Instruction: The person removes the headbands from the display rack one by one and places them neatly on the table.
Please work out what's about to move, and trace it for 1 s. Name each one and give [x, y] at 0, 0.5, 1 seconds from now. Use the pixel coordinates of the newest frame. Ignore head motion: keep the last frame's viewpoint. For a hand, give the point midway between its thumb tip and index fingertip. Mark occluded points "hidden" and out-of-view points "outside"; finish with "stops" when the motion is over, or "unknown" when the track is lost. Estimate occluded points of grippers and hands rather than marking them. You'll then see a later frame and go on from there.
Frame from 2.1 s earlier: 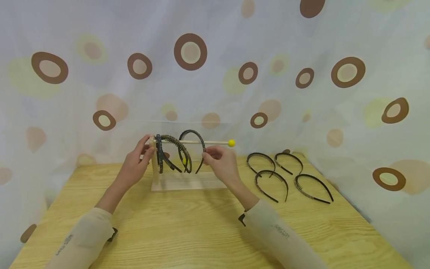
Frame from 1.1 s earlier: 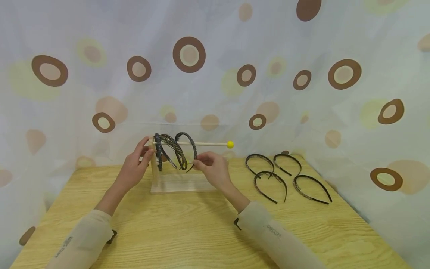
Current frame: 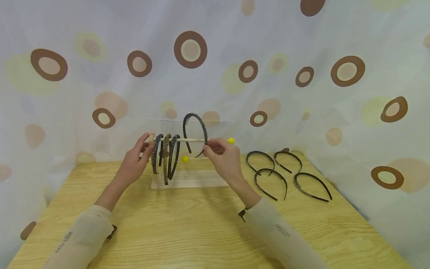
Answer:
black toothed headband: [195, 134] [208, 122] [229, 116]
wooden display rack with yellow knobs: [188, 163] [183, 162] [170, 162]
left hand: [159, 139] [154, 139] [138, 137]
right hand: [210, 145] [222, 136] [244, 128]

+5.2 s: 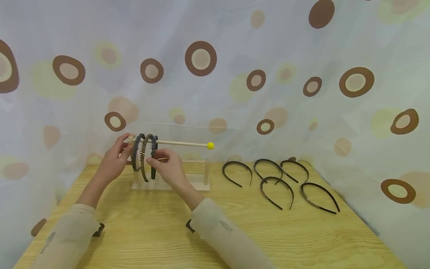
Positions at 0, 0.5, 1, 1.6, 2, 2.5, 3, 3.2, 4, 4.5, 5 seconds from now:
black comb headband: [154, 156] [162, 154] [161, 143] [169, 127] [175, 121] [186, 112] [205, 127] [217, 136] [241, 180] [247, 184] [245, 193]
right hand: [157, 155] [166, 151] [171, 147] [182, 138] [188, 134] [202, 127] [224, 138] [237, 145] [263, 176] [265, 181] [263, 188]

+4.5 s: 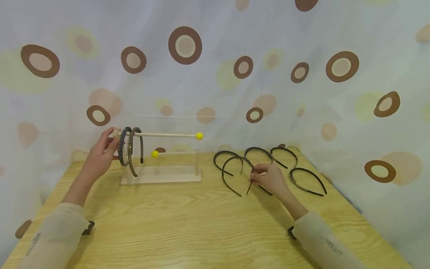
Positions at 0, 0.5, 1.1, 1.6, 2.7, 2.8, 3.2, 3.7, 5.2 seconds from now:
black comb headband: [238, 174] [236, 183] [236, 187] stops
brown toothed headband: [136, 151] [136, 151] [136, 151] [136, 151] [136, 151] [136, 151] [136, 151] [135, 150] [149, 134]
right hand: [255, 170] [253, 177] [254, 181] [254, 183] [215, 163] [207, 162] [169, 161] [142, 161] [156, 150]

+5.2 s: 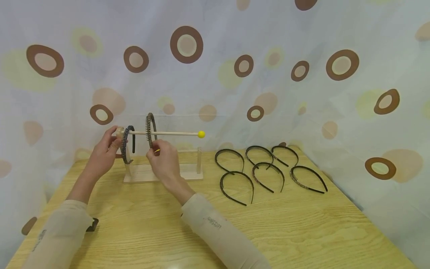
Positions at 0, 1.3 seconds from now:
brown toothed headband: [151, 133] [187, 104]
right hand: [159, 149] [203, 120]

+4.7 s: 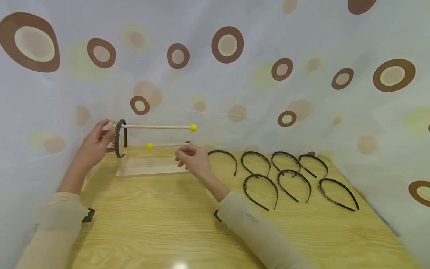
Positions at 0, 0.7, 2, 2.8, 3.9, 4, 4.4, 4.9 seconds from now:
dark gray toothed headband: [120, 139] [120, 139] [121, 136] [140, 122] [169, 111] [175, 114] [201, 140] [220, 182]
right hand: [183, 150] [129, 149] [123, 147] [145, 131] [191, 121] [198, 121] [226, 140] [241, 167]

